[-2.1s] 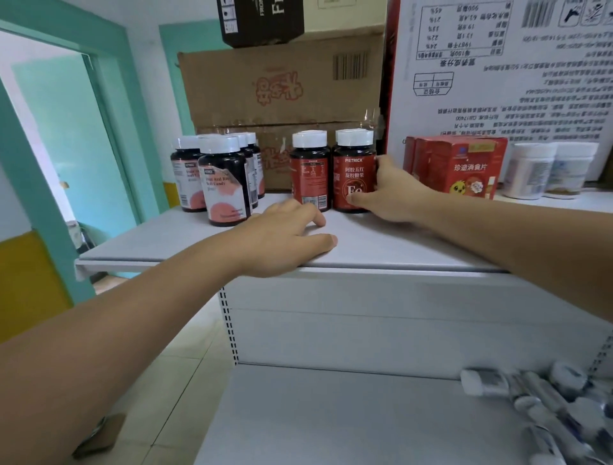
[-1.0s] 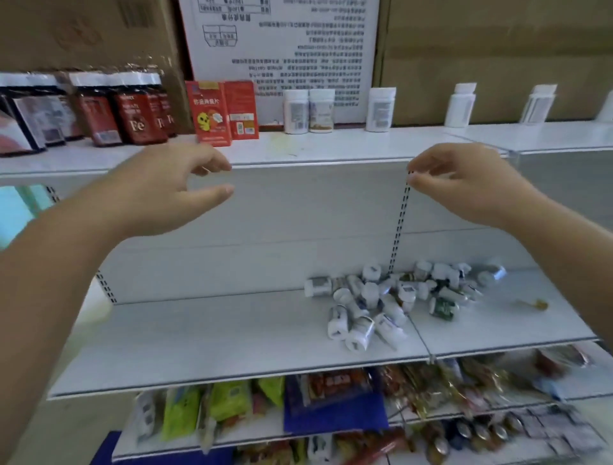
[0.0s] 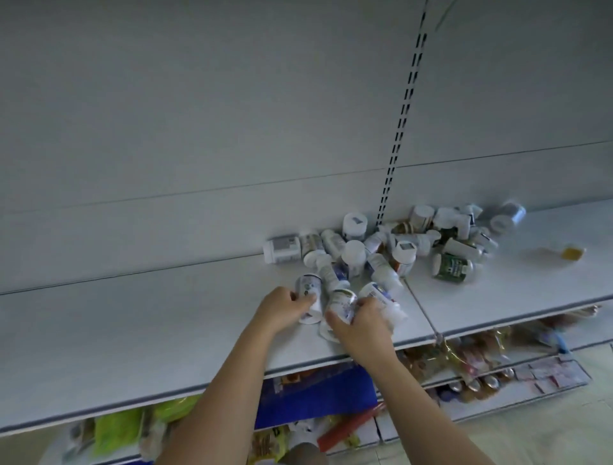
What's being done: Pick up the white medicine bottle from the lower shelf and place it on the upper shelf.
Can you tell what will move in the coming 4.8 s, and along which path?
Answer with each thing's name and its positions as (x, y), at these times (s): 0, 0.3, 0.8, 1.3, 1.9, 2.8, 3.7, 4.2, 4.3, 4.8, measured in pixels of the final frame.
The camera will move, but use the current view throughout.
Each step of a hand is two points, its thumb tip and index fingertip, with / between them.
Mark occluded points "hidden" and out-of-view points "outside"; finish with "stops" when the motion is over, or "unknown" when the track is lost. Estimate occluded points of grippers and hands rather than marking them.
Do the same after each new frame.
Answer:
white jar with black-print label: (309, 297) (300, 277) (240, 224) hidden outside outside outside outside stops
white jar with gold label: (339, 309) (338, 285) (427, 210) hidden outside outside stops
left hand: (315, 294)/(302, 313) (311, 285)/(292, 277) (243, 200)/(227, 151) unknown
right hand: (327, 310)/(351, 309) (327, 297)/(353, 275) (449, 177)/(432, 145) unknown

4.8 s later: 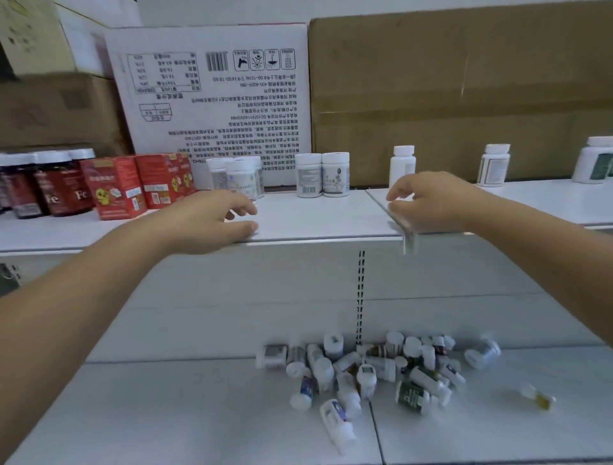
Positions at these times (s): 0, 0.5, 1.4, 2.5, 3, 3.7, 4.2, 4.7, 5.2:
white jar with gold label: (272, 357) (272, 357) (273, 356) (226, 362) (148, 334) (194, 197) (208, 185) stops
white bottle with blue label: (305, 392) (305, 392) (292, 390) (276, 364) (229, 333) (268, 194) (277, 190) (278, 189) (332, 190)
left hand: (256, 227)/(257, 214) (167, 364)/(174, 339) (272, 352)/(255, 349) (235, 342)/(242, 344) (156, 317)/(178, 308) (200, 189)/(207, 178) (212, 198)/(207, 189) (214, 206)/(207, 209) (304, 225)/(306, 207)
right hand: (390, 201)/(385, 202) (362, 356)/(362, 331) (289, 377)/(300, 370) (267, 356)/(272, 355) (217, 327)/(226, 321) (253, 199)/(265, 177) (268, 198)/(274, 177) (266, 197)/(278, 177) (318, 195)/(334, 171)

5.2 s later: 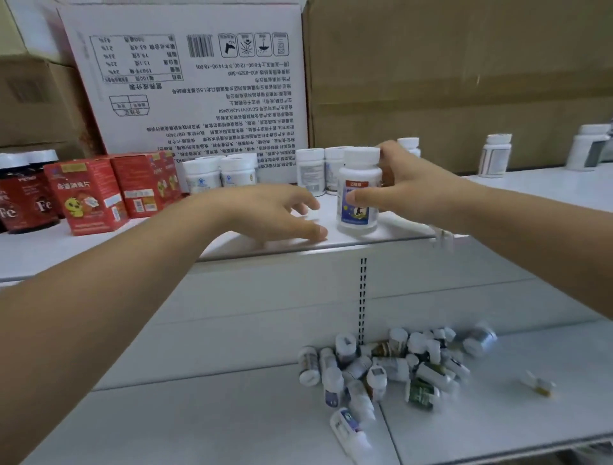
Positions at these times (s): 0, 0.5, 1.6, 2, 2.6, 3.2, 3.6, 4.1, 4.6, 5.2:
white bottle with blue label: (359, 189) (484, 161) (437, 158) (433, 159) stops
white bottle with blue label: (332, 385) (332, 385) (332, 385) (332, 385) (332, 385) (332, 385) (332, 385) (335, 378) (336, 379) (469, 317)
white bottle with blue label: (351, 434) (351, 434) (351, 434) (351, 434) (351, 434) (351, 434) (351, 434) (350, 428) (399, 381) (570, 326)
left hand: (328, 230)/(322, 208) (460, 200)/(437, 187) (466, 196)/(443, 190) (467, 195)/(443, 190) (443, 194)/(423, 195) (332, 403)/(308, 362) (317, 418)/(306, 398) (346, 383)/(332, 373) (340, 360)/(330, 355) (498, 273)/(473, 276)
right hand: (344, 195)/(357, 168) (474, 170)/(475, 149) (435, 172)/(433, 153) (431, 173)/(434, 155) (519, 197)/(502, 184) (519, 387)/(503, 358) (411, 423)/(407, 405) (353, 437)/(365, 417) (405, 365)/(394, 365) (567, 281)/(557, 290)

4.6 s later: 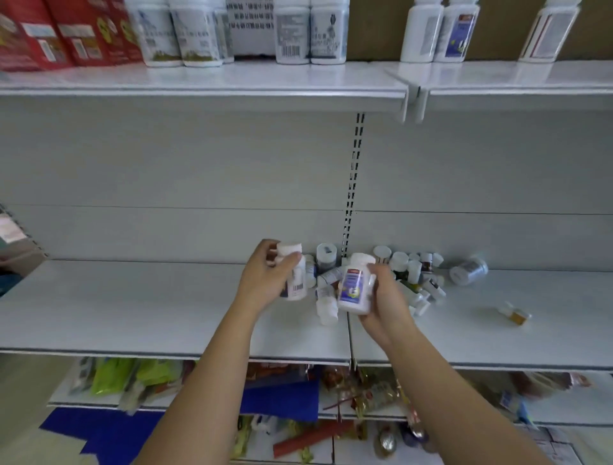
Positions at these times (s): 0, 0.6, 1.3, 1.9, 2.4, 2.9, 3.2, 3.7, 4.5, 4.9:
white bottle with blue label: (291, 271) (376, 154) (454, 17) (440, 24) stops
white bottle with blue label: (356, 284) (536, 197) (549, 18) (489, 20) (477, 20) stops
left hand: (296, 252)/(288, 248) (423, 73)/(395, 93) outside (447, 34)/outside (431, 55)/(406, 48) (402, 53)/(383, 53) (329, 66)/(319, 50) (219, 266)/(219, 247) (285, 258)/(277, 271) (280, 258)/(282, 262)
right hand: (363, 267)/(352, 266) (543, 121)/(522, 134) outside (496, 30)/outside (491, 43)/(506, 12) (536, 48)/(524, 49) (578, 84)/(562, 70) (408, 292)/(403, 276) (308, 267)/(310, 264) (300, 256)/(304, 266)

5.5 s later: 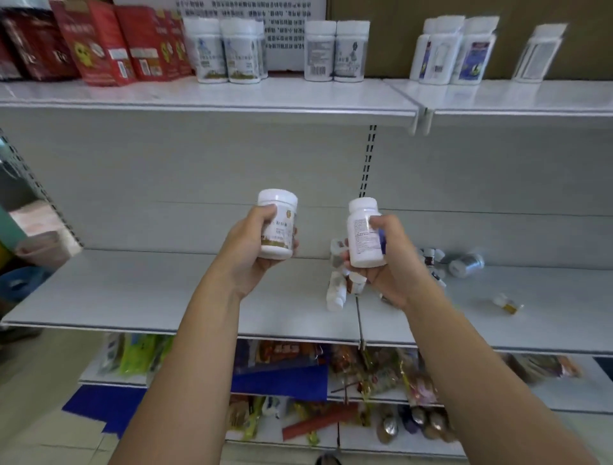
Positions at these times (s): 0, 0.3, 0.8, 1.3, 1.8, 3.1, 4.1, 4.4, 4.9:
white jar with gold label: (277, 224) (313, 186) (408, 51) (434, 52) (426, 60) (229, 39) (193, 60) stops
white bottle with blue label: (366, 232) (438, 205) (574, 47) (514, 50) (489, 56) stops
left hand: (277, 209)/(291, 216) (319, 156)/(331, 170) (453, 5)/(424, 18) (472, 28)/(446, 22) (447, 45)/(440, 21) (235, 21)/outside (199, 67)/(183, 43) (203, 77)/(190, 67) (163, 76)/(160, 65)
right hand: (365, 222)/(348, 227) (438, 184)/(415, 189) (595, 45)/(552, 24) (512, 57)/(516, 11) (496, 61)/(494, 14) (296, 80)/(282, 75) (234, 92)/(223, 88) (233, 91)/(226, 88) (345, 77)/(342, 67)

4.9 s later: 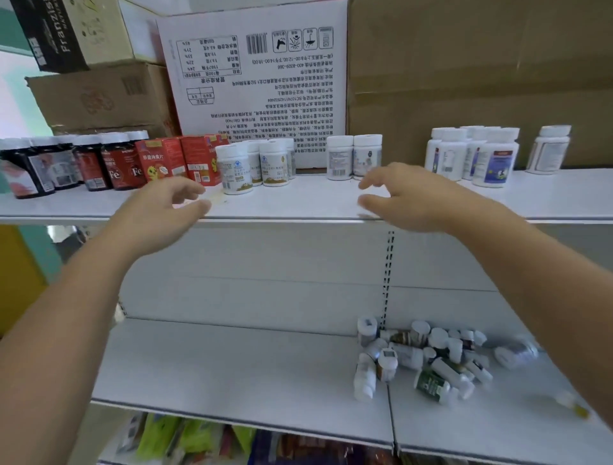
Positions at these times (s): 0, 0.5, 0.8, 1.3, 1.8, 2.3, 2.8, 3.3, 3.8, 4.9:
white bottle with blue label: (365, 377) (365, 377) (365, 377) (366, 375) (353, 357) (373, 315) (486, 160) (468, 163) (462, 160) (462, 160)
white bottle with orange label: (387, 364) (387, 364) (387, 364) (388, 364) (415, 356) (502, 332) outside outside outside (589, 150)
left hand: (209, 199)/(208, 188) (284, 341)/(279, 319) (327, 385)/(323, 367) (377, 383)/(363, 382) (353, 354)/(350, 344) (384, 300)/(390, 288) (524, 128)/(533, 130) (482, 157)/(471, 144) (502, 181)/(476, 177) outside/(593, 185)
right hand: (358, 195)/(356, 183) (496, 369)/(492, 346) (480, 420)/(478, 405) (393, 363)/(397, 351) (419, 338)/(410, 337) (501, 294)/(489, 301) outside outside/(603, 137) outside/(595, 138) (584, 147)/(581, 131)

